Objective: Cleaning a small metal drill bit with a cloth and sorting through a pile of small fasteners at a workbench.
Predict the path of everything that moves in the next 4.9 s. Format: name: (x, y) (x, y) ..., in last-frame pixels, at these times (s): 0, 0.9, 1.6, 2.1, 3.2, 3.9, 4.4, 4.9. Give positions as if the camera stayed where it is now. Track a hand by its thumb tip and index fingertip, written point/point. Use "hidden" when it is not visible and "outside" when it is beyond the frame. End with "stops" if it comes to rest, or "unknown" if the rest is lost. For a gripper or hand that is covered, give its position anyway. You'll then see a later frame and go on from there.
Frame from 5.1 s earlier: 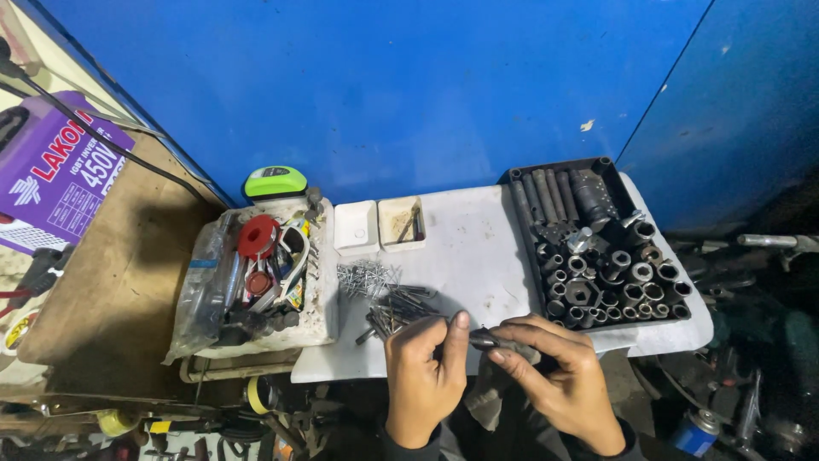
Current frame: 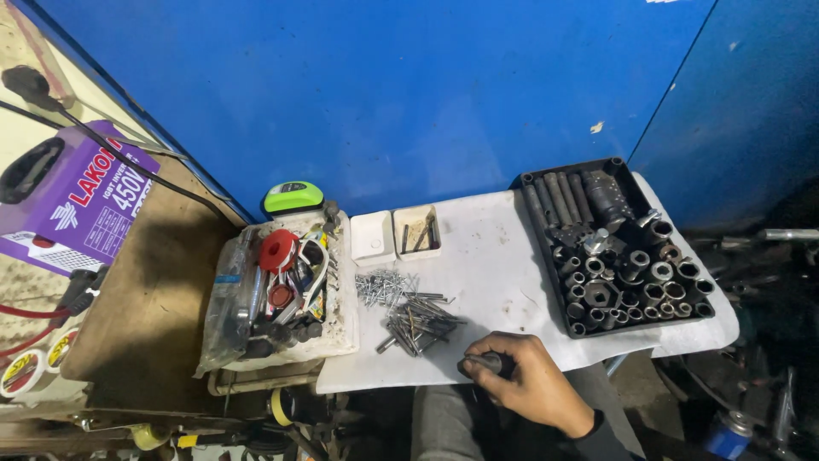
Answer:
grey cleaning cloth: (486, 365) (507, 359) (503, 360) (501, 381) (506, 353) (515, 377) (518, 381) (521, 385)
right hand: (473, 371)/(472, 365) (493, 360)/(493, 350) (512, 343)/(509, 325) (510, 345)/(504, 332) (525, 332)/(518, 312) (505, 361)/(496, 343) (509, 366)/(499, 345) (507, 368)/(501, 349)

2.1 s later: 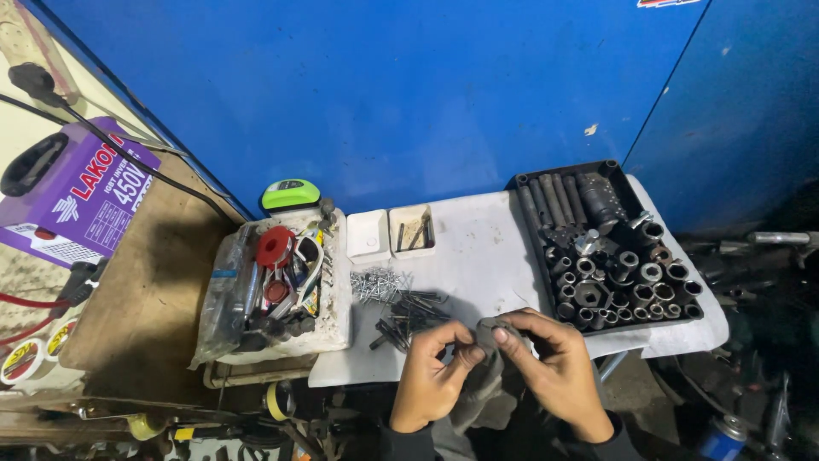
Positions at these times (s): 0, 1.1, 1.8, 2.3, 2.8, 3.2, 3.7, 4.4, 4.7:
grey cleaning cloth: (488, 378) (492, 349) (500, 374) (503, 378) (506, 381) (507, 381) (516, 381) (504, 387) (515, 385)
left hand: (485, 351)/(476, 354) (477, 340)/(479, 332) (478, 353)/(482, 337) (482, 340)/(479, 340) (463, 327)/(457, 359) (469, 337)/(469, 335) (464, 336)/(468, 328) (455, 332)/(460, 325) (467, 336)/(472, 330)
right hand: (497, 342)/(491, 330) (511, 329)/(505, 310) (491, 358)/(483, 340) (494, 362)/(486, 342) (493, 365)/(487, 345) (498, 358)/(492, 340) (509, 356)/(502, 337) (501, 354)/(493, 335) (511, 347)/(504, 331)

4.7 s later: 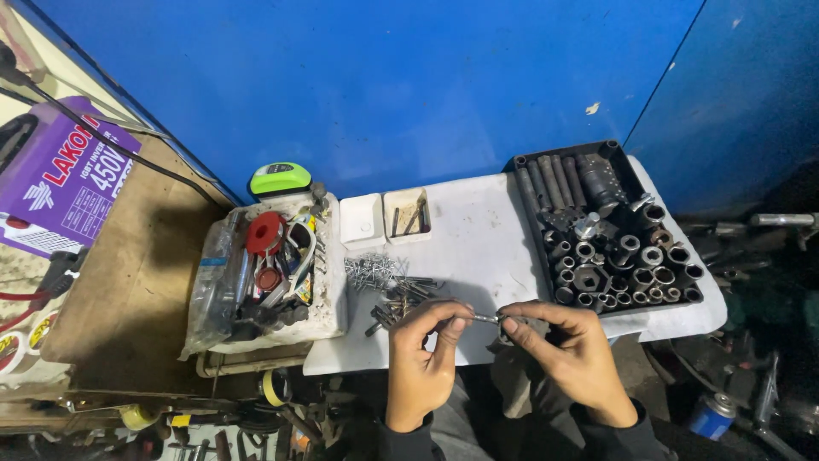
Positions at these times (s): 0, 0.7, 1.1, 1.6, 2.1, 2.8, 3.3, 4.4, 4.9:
grey cleaning cloth: (513, 369) (511, 369) (507, 359) (495, 378) (498, 377) (490, 361) (488, 353) (502, 344) (501, 344)
silver drill bit: (481, 318) (481, 322) (441, 321) (473, 333) (476, 334) (471, 321) (462, 325) (405, 223) (413, 221)
left hand: (465, 321)/(470, 315) (484, 330)/(483, 316) (420, 306)/(430, 304) (466, 349)/(474, 350) (489, 364)/(489, 367) (458, 322)/(460, 319) (452, 309)/(439, 348) (402, 238)/(402, 237) (406, 232)/(400, 236)
right hand: (510, 331)/(503, 315) (492, 352)/(490, 316) (490, 361)/(483, 336) (500, 334)/(490, 340) (484, 324)/(497, 294) (490, 336)/(486, 326) (490, 343)/(484, 324) (501, 341)/(497, 326) (502, 341)/(498, 327)

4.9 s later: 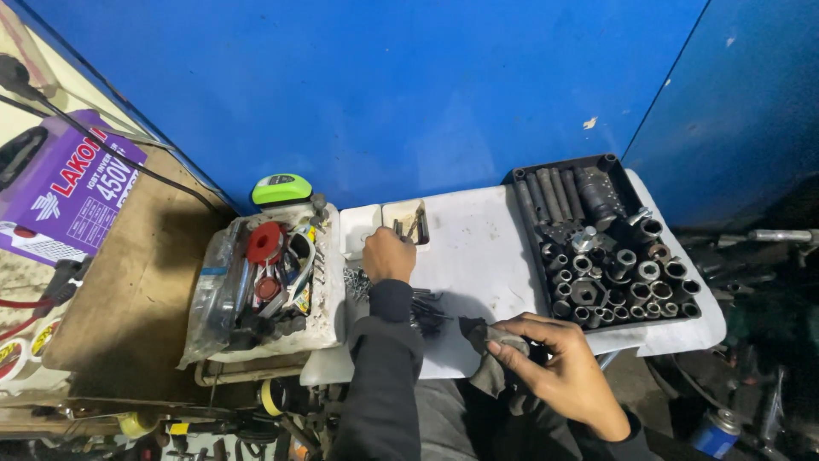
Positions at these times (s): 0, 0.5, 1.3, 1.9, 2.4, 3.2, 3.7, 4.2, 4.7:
grey cleaning cloth: (491, 355) (493, 347) (487, 347) (474, 361) (482, 367) (489, 359) (479, 371) (489, 360) (486, 362)
gold twist drill bit: hidden hidden (394, 326) (463, 339) (440, 335) (458, 347) (458, 339) stops
left hand: (403, 242)/(397, 247) (388, 306)/(388, 297) (401, 323)/(400, 314) (460, 350)/(464, 333) (414, 318)/(420, 350) (437, 323)/(440, 350) (448, 333)/(455, 331) (457, 340)/(460, 326) (448, 333)/(450, 331)
right hand: (493, 352)/(489, 338) (496, 342)/(493, 324) (489, 345)/(489, 326) (475, 358)/(467, 330) (479, 356)/(478, 345) (485, 345)/(478, 321) (482, 356)/(467, 339) (480, 363)/(470, 339) (479, 367)/(468, 342)

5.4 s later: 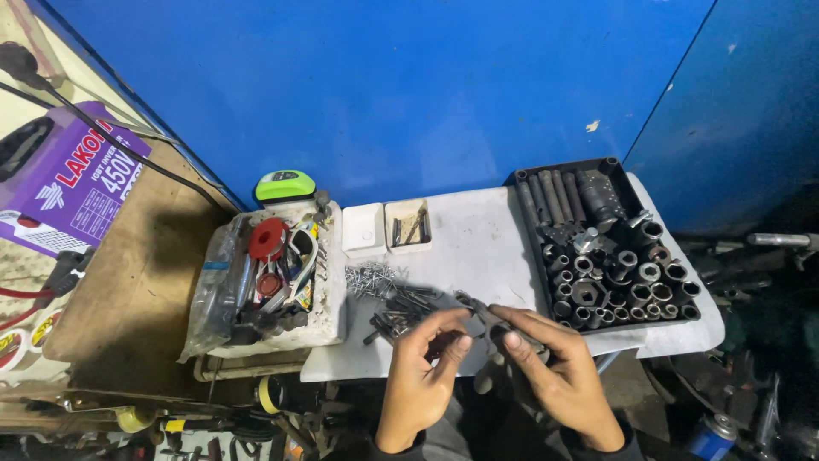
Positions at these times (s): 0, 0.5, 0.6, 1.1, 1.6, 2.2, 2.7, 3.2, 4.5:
grey cleaning cloth: (496, 346) (505, 358) (505, 358) (516, 341) (498, 360) (510, 361) (518, 359) (516, 353) (515, 341)
gold twist drill bit: (481, 336) (474, 335) (475, 334) (450, 329) (464, 343) (473, 334) (476, 331) (474, 335) (465, 336)
left hand: (471, 341)/(471, 316) (466, 338)/(463, 326) (465, 334)/(463, 335) (425, 315)/(431, 361) (449, 325)/(442, 368) (461, 325)/(447, 351) (462, 330)/(460, 349) (459, 328)/(457, 354) (447, 347)/(451, 334)
right hand: (503, 340)/(491, 314) (493, 347)/(487, 329) (490, 350)/(484, 333) (506, 338)/(502, 321) (483, 359)/(471, 336) (490, 346)/(482, 334) (499, 343)/(492, 329) (496, 347)/(489, 334) (508, 337)/(498, 317)

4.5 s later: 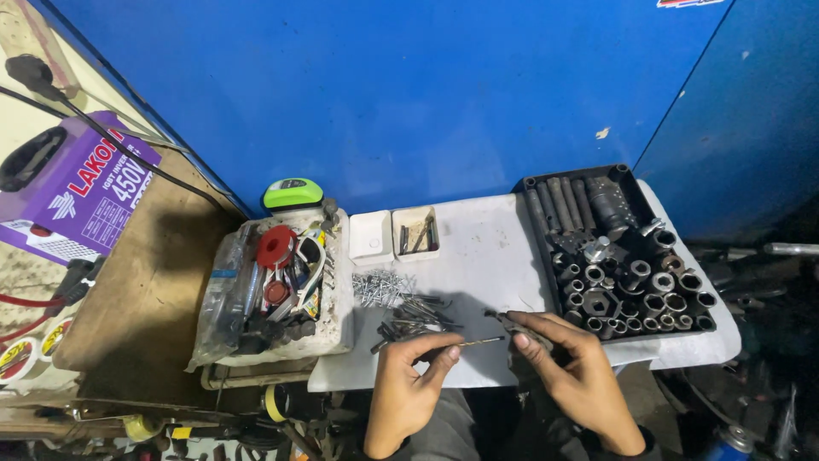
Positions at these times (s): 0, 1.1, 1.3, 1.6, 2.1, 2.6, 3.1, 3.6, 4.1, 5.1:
grey cleaning cloth: (525, 348) (516, 371) (516, 369) (514, 362) (515, 371) (529, 370) (525, 372) (505, 362) (505, 362) (504, 370)
gold twist drill bit: (475, 342) (471, 337) (470, 334) (469, 332) (485, 337) (481, 336) (485, 342) (475, 321) (474, 322) (467, 327)
left hand: (456, 353)/(460, 340) (454, 343)/(457, 328) (451, 339)/(453, 328) (458, 341)/(461, 328) (473, 347)/(479, 337) (463, 342)/(466, 333) (473, 342)/(474, 346) (465, 322)/(471, 328) (459, 321)/(466, 324) (452, 325)/(455, 326)
right hand: (517, 343)/(507, 323) (499, 355)/(491, 339) (506, 354)/(498, 337) (503, 351)/(497, 338) (499, 357)/(492, 339) (510, 352)/(504, 337) (502, 362)/(498, 350) (469, 424)/(500, 296) (481, 411)/(495, 300) (478, 412)/(484, 318)

